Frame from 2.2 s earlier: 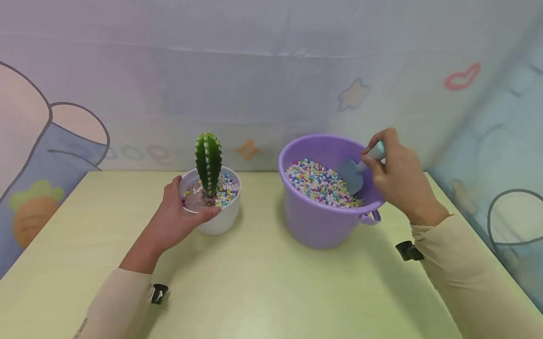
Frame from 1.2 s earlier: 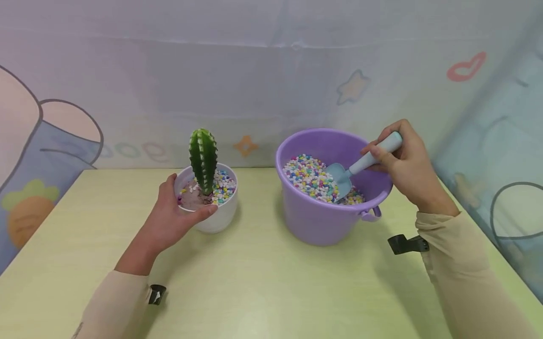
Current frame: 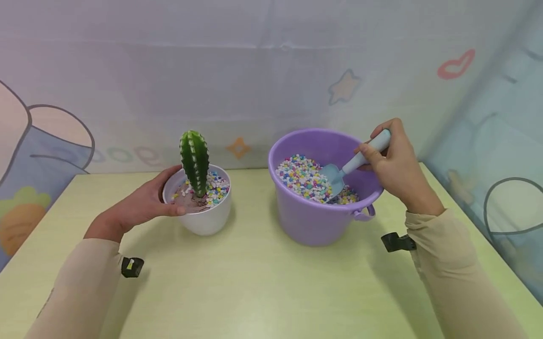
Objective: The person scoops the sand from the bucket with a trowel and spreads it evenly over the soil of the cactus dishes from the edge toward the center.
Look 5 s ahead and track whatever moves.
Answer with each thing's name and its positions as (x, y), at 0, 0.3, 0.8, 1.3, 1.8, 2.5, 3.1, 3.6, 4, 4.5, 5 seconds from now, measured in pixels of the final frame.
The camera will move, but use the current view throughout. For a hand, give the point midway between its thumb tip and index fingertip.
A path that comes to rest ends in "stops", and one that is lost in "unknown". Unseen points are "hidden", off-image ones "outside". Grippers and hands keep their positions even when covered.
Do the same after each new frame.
right hand: (361, 143) (360, 143) (361, 143) (360, 143) (360, 143) (359, 145) (359, 144) (358, 145) (359, 145) (361, 145) (350, 151)

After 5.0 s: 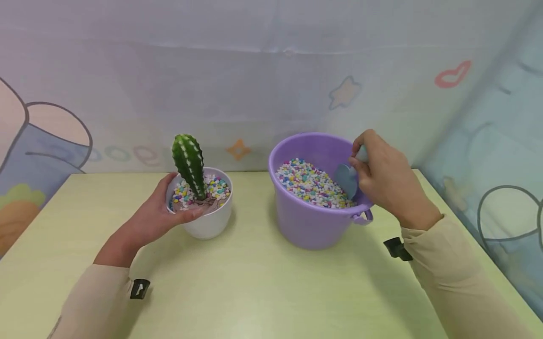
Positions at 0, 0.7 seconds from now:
light blue plastic trowel: (353, 171) (345, 160)

